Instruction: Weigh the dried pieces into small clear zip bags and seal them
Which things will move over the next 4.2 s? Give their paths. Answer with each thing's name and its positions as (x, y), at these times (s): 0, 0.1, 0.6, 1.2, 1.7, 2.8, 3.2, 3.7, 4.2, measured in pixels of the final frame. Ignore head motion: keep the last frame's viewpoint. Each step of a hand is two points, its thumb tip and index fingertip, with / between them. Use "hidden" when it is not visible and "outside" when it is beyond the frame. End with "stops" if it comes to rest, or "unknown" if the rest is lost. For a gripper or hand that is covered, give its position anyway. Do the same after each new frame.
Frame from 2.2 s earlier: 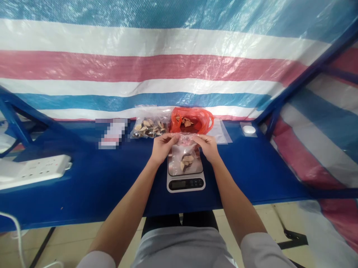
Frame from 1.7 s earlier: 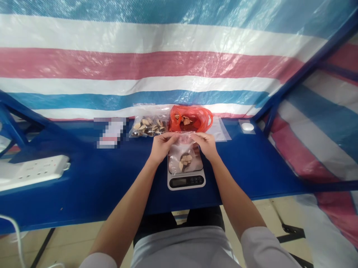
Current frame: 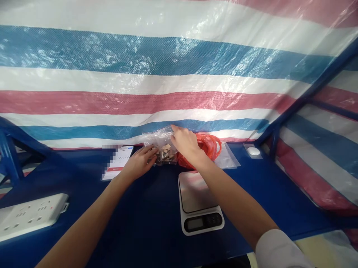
clear zip bag of dried slices: (164, 147) (162, 148) (161, 150) (174, 161) stops
left hand: (156, 156)/(159, 149) (156, 156)/(159, 149) (156, 157)/(159, 149) (164, 161)/(164, 151) (172, 175)/(173, 166) stops
right hand: (173, 136)/(170, 131) (168, 141)/(164, 137) (163, 150)/(165, 143) (180, 154)/(176, 147) (225, 165)/(220, 160) (218, 166)/(215, 160) (219, 164)/(216, 162) (220, 163)/(217, 162) (235, 151)/(231, 150)

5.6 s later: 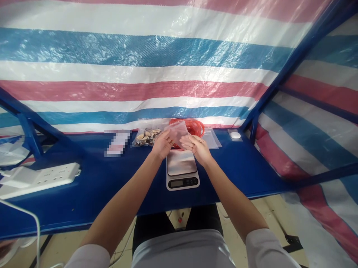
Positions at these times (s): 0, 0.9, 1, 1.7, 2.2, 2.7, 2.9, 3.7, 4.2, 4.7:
small clear zip bag: (178, 135) (160, 150) (162, 150) (172, 148) (176, 148) stops
left hand: (171, 130)/(171, 130) (166, 138)/(163, 136) (166, 138)/(164, 134) (173, 140)/(173, 144) (174, 144)/(174, 147) (171, 145)/(170, 147) (178, 149)/(173, 137) (179, 150)/(174, 136) (180, 151)/(175, 135) (180, 152)/(177, 137)
right hand: (189, 135)/(186, 136) (173, 141)/(172, 140) (174, 141)/(173, 141) (176, 144)/(174, 145) (178, 143)/(178, 144) (180, 141)/(181, 144) (180, 143)/(179, 144) (179, 143)/(178, 143) (177, 144)/(175, 143) (177, 145)/(175, 145)

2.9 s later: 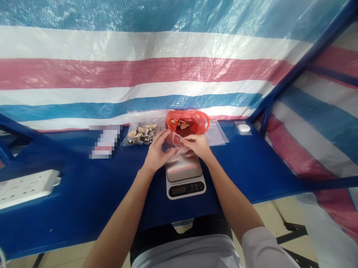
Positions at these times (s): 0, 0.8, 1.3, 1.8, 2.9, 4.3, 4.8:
small clear zip bag: (177, 146) (176, 147) (174, 145) (176, 147) (172, 144) (169, 138) (168, 137)
left hand: (178, 148)/(172, 133) (179, 149)/(173, 132) (180, 150)/(174, 131) (181, 151)/(176, 133) (178, 146)/(171, 132) (177, 139)/(170, 128) (176, 138)/(169, 128)
right hand: (180, 140)/(180, 142) (179, 140)/(178, 141) (178, 142)/(175, 141) (177, 144)/(175, 144) (183, 136)/(182, 132) (184, 127)/(180, 125) (183, 126)/(177, 126)

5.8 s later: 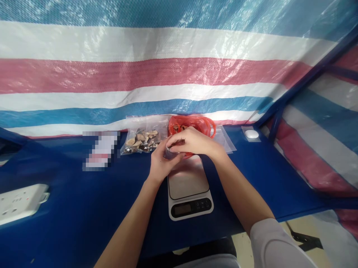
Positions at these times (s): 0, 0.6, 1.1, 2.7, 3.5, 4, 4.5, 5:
left hand: (184, 153)/(175, 138) (181, 152)/(171, 136) (179, 152)/(168, 134) (182, 155)/(172, 136) (185, 159)/(172, 135) (178, 152)/(167, 135) stops
right hand: (173, 149)/(166, 151) (177, 146)/(170, 142) (191, 133)/(187, 134) (177, 143)/(172, 145) unknown

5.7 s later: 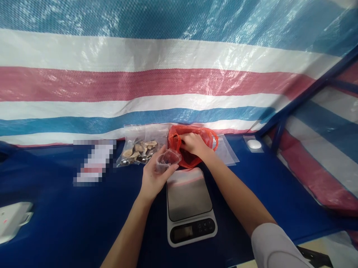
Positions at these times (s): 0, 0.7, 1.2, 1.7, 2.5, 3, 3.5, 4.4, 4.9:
small clear zip bag: (167, 160) (171, 161) (173, 163) (172, 170) (173, 171) (172, 171) (171, 167) (163, 159) (162, 159)
pale dried slice with dark rim: hidden (186, 140) (184, 157) (175, 170) (175, 169) hidden hidden hidden hidden
left hand: (176, 165)/(165, 146) (180, 167)/(169, 146) (184, 170)/(172, 147) (187, 175)/(177, 149) (189, 177)/(179, 150) (187, 176)/(176, 149) (182, 172)/(172, 148) (171, 162)/(161, 144) (171, 162)/(160, 145)
right hand: (178, 143)/(177, 142) (189, 142)/(186, 142) (191, 159)/(184, 156) (181, 170)/(176, 173) (181, 168)/(179, 172) (177, 170)/(179, 177) unknown

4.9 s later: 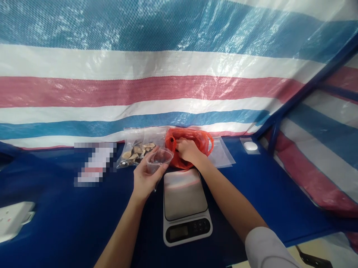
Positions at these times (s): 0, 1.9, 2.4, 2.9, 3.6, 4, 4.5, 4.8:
small clear zip bag: (159, 161) (170, 171) (168, 170) (167, 171) (184, 187) (188, 188) (187, 184) (187, 184)
left hand: (167, 164)/(158, 147) (181, 175)/(174, 154) (179, 174)/(171, 151) (181, 175)/(171, 152) (179, 196)/(176, 171) (178, 196)/(177, 175) (155, 186)/(157, 171) (159, 190)/(159, 175)

